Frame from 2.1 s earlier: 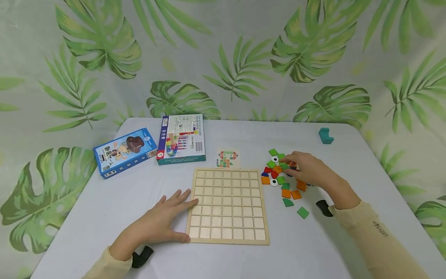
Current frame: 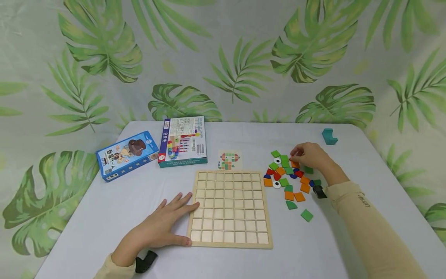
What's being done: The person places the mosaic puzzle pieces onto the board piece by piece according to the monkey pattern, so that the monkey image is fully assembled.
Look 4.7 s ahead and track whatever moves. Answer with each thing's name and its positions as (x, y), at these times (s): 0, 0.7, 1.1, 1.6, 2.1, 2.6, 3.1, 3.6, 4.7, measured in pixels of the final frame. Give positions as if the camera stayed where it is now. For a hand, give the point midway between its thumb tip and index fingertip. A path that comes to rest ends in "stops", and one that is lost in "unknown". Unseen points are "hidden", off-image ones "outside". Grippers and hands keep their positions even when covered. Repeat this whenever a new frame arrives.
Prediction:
red quarter-circle tile: (295, 155) (296, 154) (294, 155) (295, 154) (275, 160) (252, 180) (248, 184) stops
right hand: (293, 158) (293, 156) (294, 156) (297, 156) (276, 163) (253, 183) (249, 186) stops

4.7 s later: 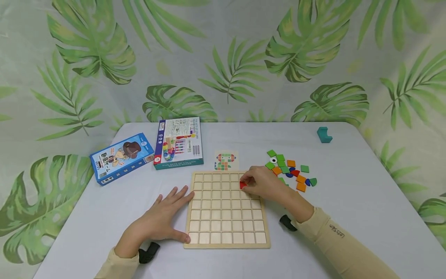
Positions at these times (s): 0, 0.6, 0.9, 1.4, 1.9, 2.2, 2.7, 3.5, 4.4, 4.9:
light green square tile: (280, 158) (280, 158) (280, 158) (280, 158) (280, 158) (280, 158) (280, 158) (282, 159) (260, 164) (243, 178)
right hand: (245, 186) (258, 177) (269, 171) (292, 158) (294, 156) (289, 156) (284, 157) (285, 159) (264, 166) (248, 179)

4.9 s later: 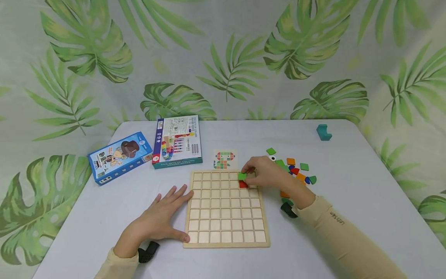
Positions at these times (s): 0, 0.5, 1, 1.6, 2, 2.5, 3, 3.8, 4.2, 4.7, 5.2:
light green square tile: (242, 177) (236, 182) stops
light green square tile: (271, 151) (271, 151) (271, 151) (271, 151) (271, 151) (271, 151) (271, 151) (271, 152) (272, 152) (274, 152) (260, 157)
right hand: (247, 177) (240, 184) (238, 185) (238, 185) (237, 185) (242, 178) (264, 158) (274, 152) (274, 153) (275, 153) (262, 160)

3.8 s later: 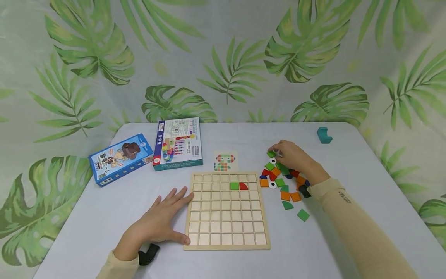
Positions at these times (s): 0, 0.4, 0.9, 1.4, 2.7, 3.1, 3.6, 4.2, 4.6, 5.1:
light green square tile: (272, 154) (272, 155) (274, 155) (261, 159) (227, 185) stops
right hand: (274, 155) (275, 155) (276, 155) (262, 162) (229, 187) (227, 188) (227, 188) (227, 188) (227, 189) (231, 186)

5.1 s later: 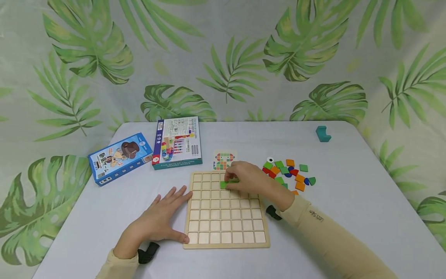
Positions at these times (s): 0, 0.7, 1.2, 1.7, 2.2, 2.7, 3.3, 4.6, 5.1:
light green square tile: (268, 165) (268, 165) (268, 165) (266, 165) (267, 162) (268, 161) (254, 162) (217, 182) (216, 185)
right hand: (230, 185) (264, 164) (270, 166) (269, 166) (269, 163) (270, 162) (256, 162) (221, 183) (218, 186)

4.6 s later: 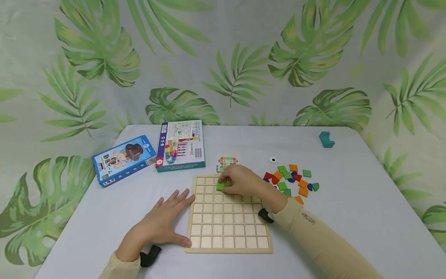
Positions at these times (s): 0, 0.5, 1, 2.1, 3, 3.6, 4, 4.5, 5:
right hand: (224, 187) (221, 189) (221, 190) (239, 179) (268, 178) (265, 173) stops

